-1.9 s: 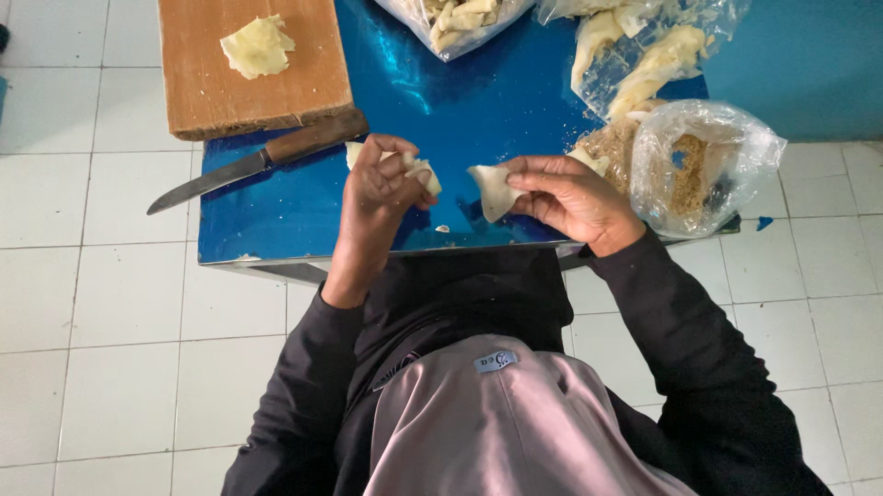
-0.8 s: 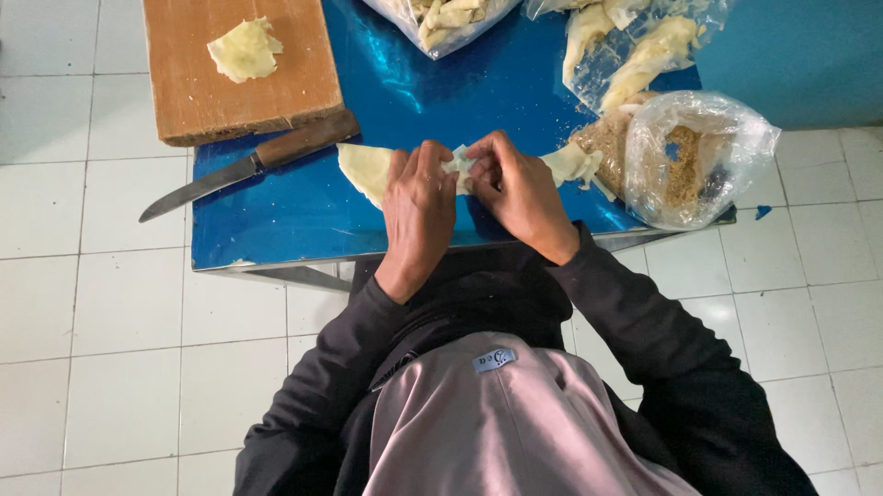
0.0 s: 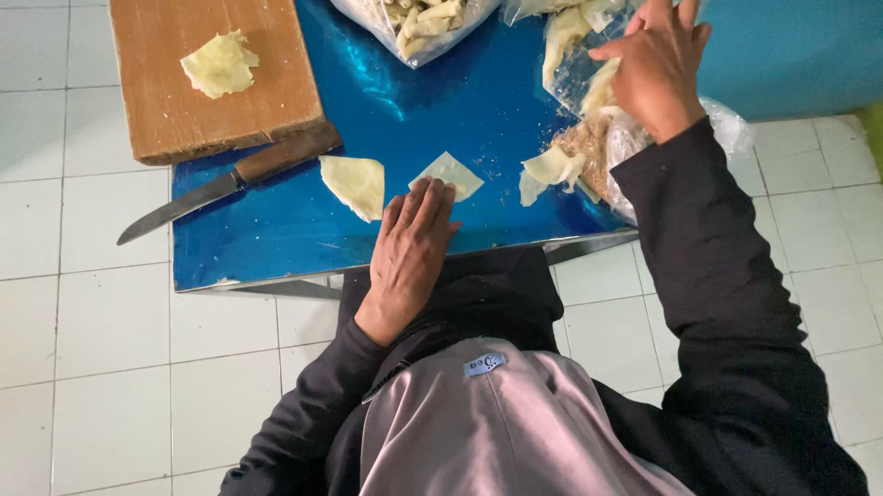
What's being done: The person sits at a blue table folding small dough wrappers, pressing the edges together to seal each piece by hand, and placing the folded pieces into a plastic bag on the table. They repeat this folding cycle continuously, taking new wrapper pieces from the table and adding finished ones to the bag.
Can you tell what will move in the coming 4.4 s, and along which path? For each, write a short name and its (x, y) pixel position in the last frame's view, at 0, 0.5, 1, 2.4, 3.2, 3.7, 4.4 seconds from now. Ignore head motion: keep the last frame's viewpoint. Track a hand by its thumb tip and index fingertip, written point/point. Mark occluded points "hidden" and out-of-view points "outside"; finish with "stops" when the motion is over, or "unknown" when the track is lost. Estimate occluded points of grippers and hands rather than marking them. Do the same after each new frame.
left hand: (455, 225)/(450, 184) (455, 227)/(450, 185) (458, 227)/(450, 186) (445, 207)/(442, 187) (431, 193)/(415, 166) (429, 196)/(410, 181) (442, 199)/(438, 171)
right hand: (630, 58)/(594, 59) (599, 60)/(563, 65) (517, 162)/(463, 165) (697, 147)/(676, 151) (659, 164)/(664, 175) (439, 180)/(444, 176) (503, 204)/(460, 180)

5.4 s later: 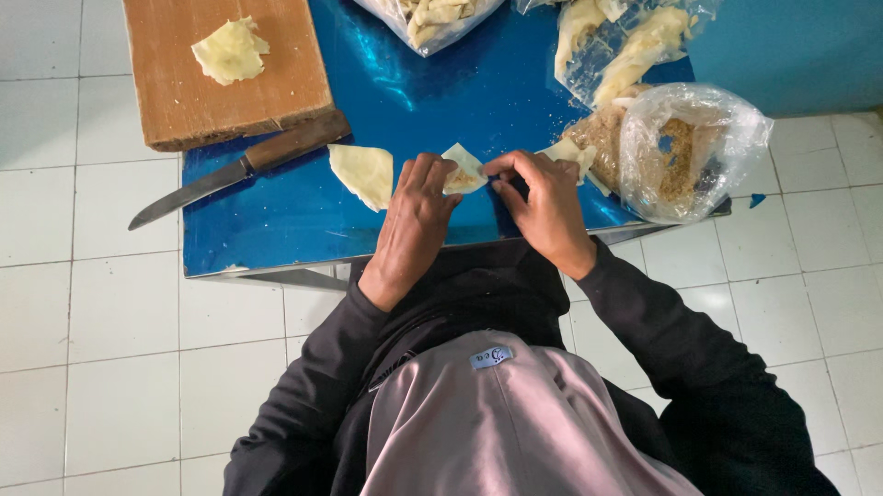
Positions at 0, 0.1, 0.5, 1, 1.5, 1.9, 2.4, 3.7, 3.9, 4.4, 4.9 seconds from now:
thin pale dough wrapper: (462, 171) (462, 170) (460, 171) (460, 164) (458, 164) (458, 163) (456, 161) (453, 149) (453, 144) (451, 138) hidden
stack of pale yellow dough wrappers: (363, 174) (363, 174) (363, 174) (363, 174) (363, 174) (363, 174) (363, 174) (363, 174) (363, 174) (369, 173) (393, 145)
left hand: (457, 201)/(456, 167) (458, 202)/(457, 168) (458, 203)/(458, 172) (453, 187)/(453, 177) (441, 169)/(447, 165) (451, 174)/(451, 165) (449, 178)/(448, 163) (432, 160)/(428, 129) (377, 167)/(352, 144) (367, 169)/(344, 155) (380, 140)/(364, 123)
right hand: (495, 187)/(490, 171) (493, 186)/(488, 167) (487, 188)/(480, 170) (477, 164)/(478, 164) (468, 177)/(467, 171) (461, 180)/(465, 172) (461, 171)/(463, 163) (471, 155)/(465, 142) (473, 156)/(462, 132) (464, 147)/(463, 135) outside/(469, 7)

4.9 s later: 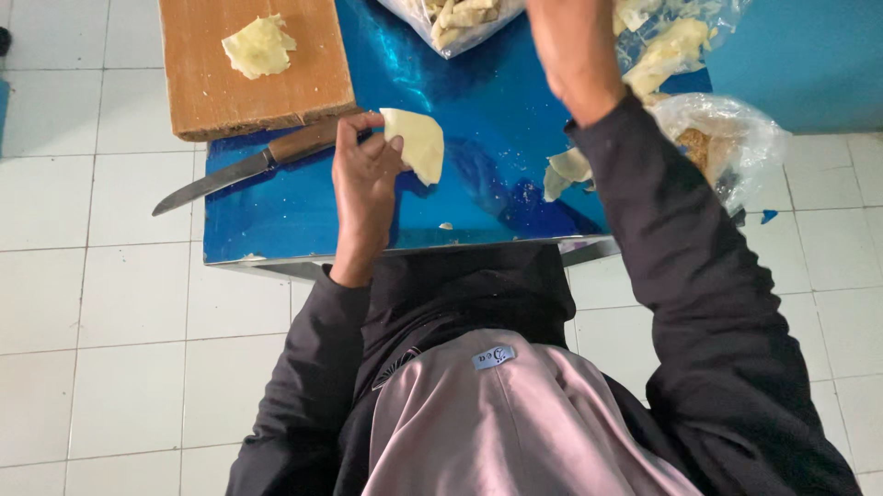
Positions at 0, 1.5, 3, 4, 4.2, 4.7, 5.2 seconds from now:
stack of pale yellow dough wrappers: (415, 142) (456, 159) (376, 173) stops
thin pale dough wrapper: hidden hidden (463, 161) (484, 171) (475, 170) (471, 165) (414, 156)
left hand: (397, 139)/(382, 122) (443, 158)/(441, 156) (442, 186)/(435, 175) (464, 194)/(469, 178) (477, 189)/(465, 176) (451, 169)/(452, 168) (367, 153)/(379, 153)
right hand: (493, 0)/(491, 12) (483, 146)/(476, 150) (482, 163)/(484, 163) (496, 166)/(498, 174) (491, 176)/(494, 180) (503, 166)/(500, 164) (563, 120)/(557, 119)

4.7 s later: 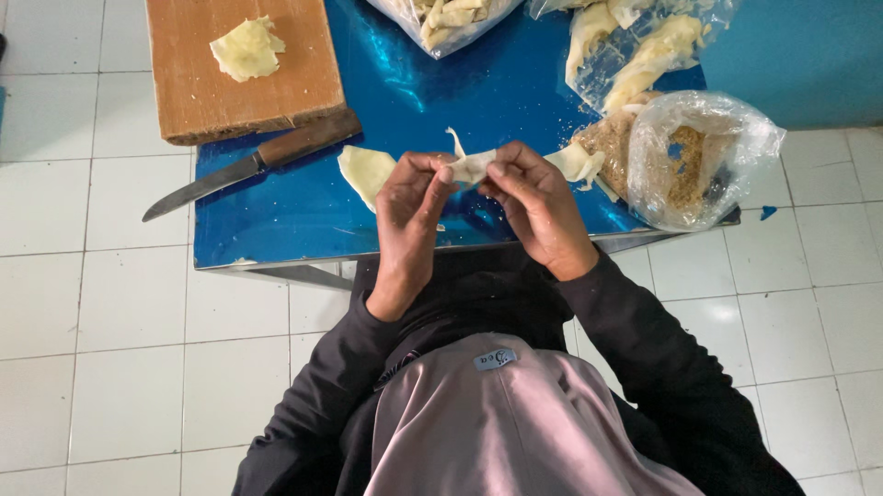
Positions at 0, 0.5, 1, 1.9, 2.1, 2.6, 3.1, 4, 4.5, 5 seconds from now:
thin pale dough wrapper: (465, 165) (407, 157) (426, 161) (472, 167) stops
thin pale dough wrapper: hidden (536, 124) (469, 156) (477, 143) stops
left hand: (444, 170)/(445, 169) (359, 154)/(372, 154) (416, 168)/(388, 159) (450, 176)/(432, 141) (449, 177)/(430, 142) (449, 177)/(431, 142) (453, 179)/(434, 145) (455, 178)/(435, 142) (447, 179)/(425, 142) (436, 184)/(416, 144)
right hand: (497, 166)/(494, 165) (557, 119)/(550, 119) (485, 145)/(473, 141) (528, 139)/(519, 121) (638, 59)/(600, 58) (620, 43)/(581, 55) (530, 157)/(473, 154) (527, 132)/(464, 124) (710, 131)/(681, 139) (664, 173)/(663, 163)

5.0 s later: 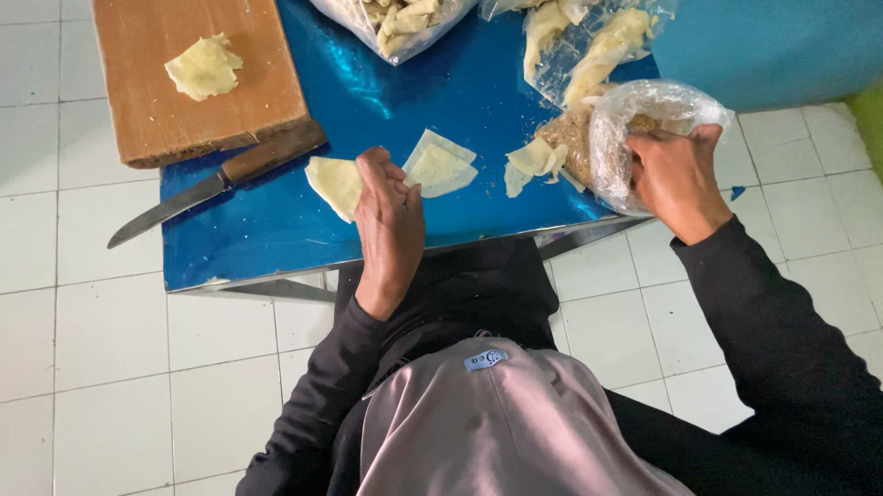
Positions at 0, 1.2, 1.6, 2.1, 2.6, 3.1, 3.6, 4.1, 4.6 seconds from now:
left hand: (410, 189)/(386, 150) (436, 195)/(427, 152) (427, 177)/(424, 150) (426, 182)/(431, 162) (435, 195)/(440, 171) (432, 166)/(432, 167) (439, 181)/(438, 170) (436, 163)/(432, 161) (428, 163)/(429, 160)
right hand: (631, 161)/(630, 152) (506, 188)/(460, 174) (509, 195)/(479, 191) (472, 189)/(465, 168) (461, 189)/(452, 161) (451, 163)/(455, 157) (452, 178)/(450, 167) (452, 169)/(450, 161) (451, 174)/(453, 160)

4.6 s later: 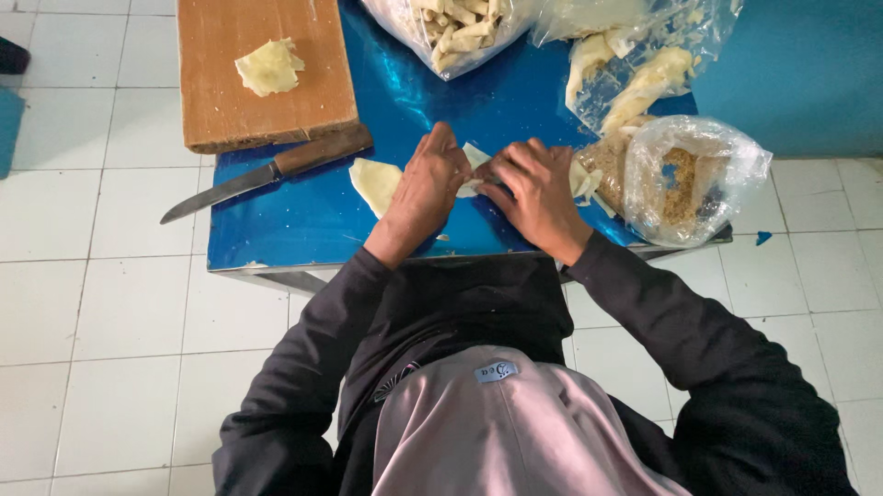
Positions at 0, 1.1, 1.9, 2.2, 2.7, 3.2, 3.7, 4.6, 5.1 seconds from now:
left hand: (461, 176)/(462, 173) (459, 186)/(442, 173) (454, 181)/(445, 172) (450, 181)/(443, 160) (449, 176)/(441, 152) (452, 175)/(439, 140) (466, 194)/(454, 148) (456, 183)/(462, 156) (467, 195)/(470, 171)
right hand: (482, 188)/(485, 175) (490, 157)/(464, 134) (665, 49)/(654, 46) (692, 170)/(674, 177) (658, 200)/(662, 196) (525, 163)/(523, 159) (504, 177)/(471, 172) (517, 194)/(499, 170) (484, 185)/(484, 172)

